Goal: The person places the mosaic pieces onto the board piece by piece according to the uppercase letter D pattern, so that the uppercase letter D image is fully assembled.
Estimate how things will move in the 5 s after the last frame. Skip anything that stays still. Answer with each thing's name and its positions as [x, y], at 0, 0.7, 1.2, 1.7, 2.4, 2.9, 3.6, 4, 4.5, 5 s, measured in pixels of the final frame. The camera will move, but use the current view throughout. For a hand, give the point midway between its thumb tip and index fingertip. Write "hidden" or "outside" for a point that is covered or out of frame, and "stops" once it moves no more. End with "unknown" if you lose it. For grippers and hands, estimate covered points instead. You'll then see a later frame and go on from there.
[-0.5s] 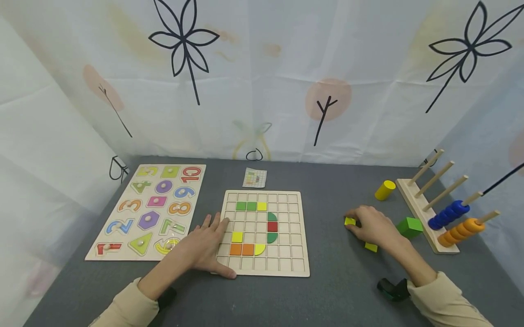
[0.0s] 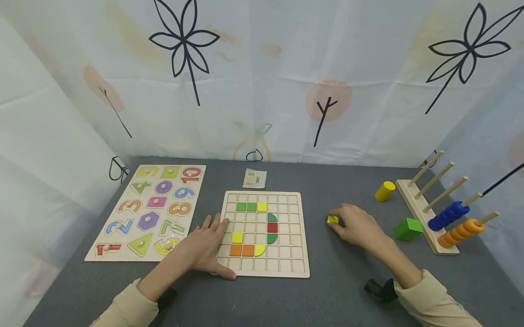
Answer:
yellow square mosaic tile: [332, 220] [303, 220] [275, 220] [250, 223] [238, 226] stops
right hand: [328, 224] [299, 223] [270, 224] [244, 226] [235, 228] [238, 229] [246, 221] [261, 221] [294, 225] [333, 234]

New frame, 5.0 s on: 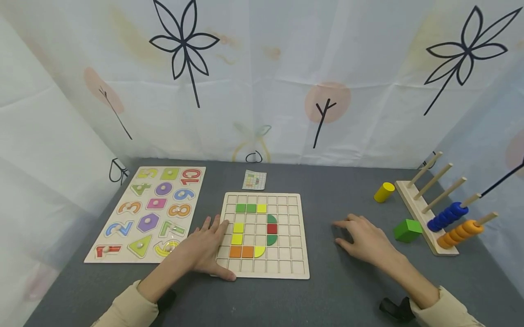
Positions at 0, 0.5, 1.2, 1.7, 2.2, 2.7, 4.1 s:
yellow square mosaic tile: [371, 246] [371, 246] [371, 246] [364, 244] [343, 238] [312, 227] [242, 216]
right hand: [333, 236] [354, 246] [368, 250] [361, 249] [341, 244] [309, 231] [239, 219]

